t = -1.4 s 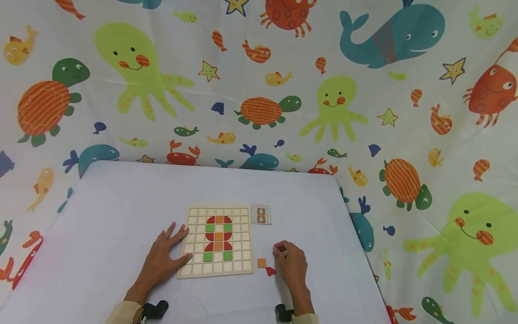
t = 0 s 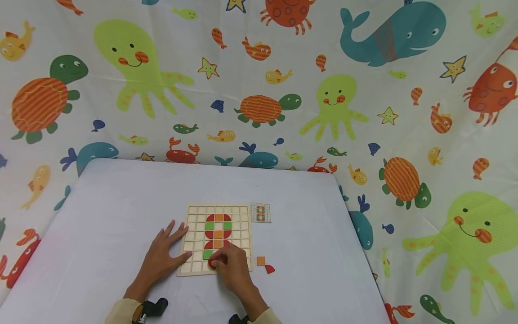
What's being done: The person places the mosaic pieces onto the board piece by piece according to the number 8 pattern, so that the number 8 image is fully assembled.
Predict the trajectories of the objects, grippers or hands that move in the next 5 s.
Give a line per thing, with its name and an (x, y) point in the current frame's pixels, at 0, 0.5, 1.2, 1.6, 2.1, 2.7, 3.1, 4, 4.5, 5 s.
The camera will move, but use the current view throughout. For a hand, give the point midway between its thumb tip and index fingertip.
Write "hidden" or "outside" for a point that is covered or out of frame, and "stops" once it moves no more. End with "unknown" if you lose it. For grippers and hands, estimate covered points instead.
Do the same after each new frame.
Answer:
orange square mosaic piece: (261, 261) (261, 261) (261, 261) (261, 261) (261, 261) (261, 261) (260, 261) (260, 261) (246, 255) (223, 263)
right hand: (205, 262) (203, 262) (205, 262) (205, 263) (201, 265) (214, 257) (245, 253) (258, 261) (244, 256) (221, 263)

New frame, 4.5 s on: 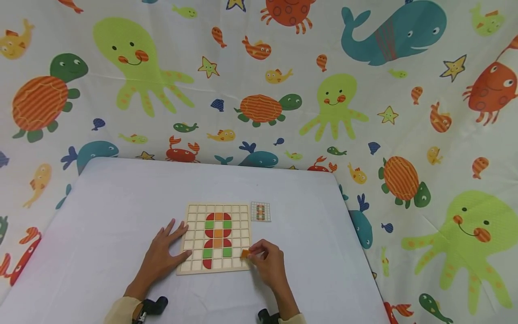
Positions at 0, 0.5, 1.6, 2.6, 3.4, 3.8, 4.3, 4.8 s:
orange square mosaic piece: (245, 254) (223, 262) (217, 263) stops
red quarter-circle mosaic piece: (269, 267) (269, 267) (269, 267) (270, 268) (268, 258) (265, 259) (237, 256) (229, 262)
right hand: (244, 255) (220, 261) (220, 260) (263, 271) (263, 261) (260, 261) (232, 257) (222, 261)

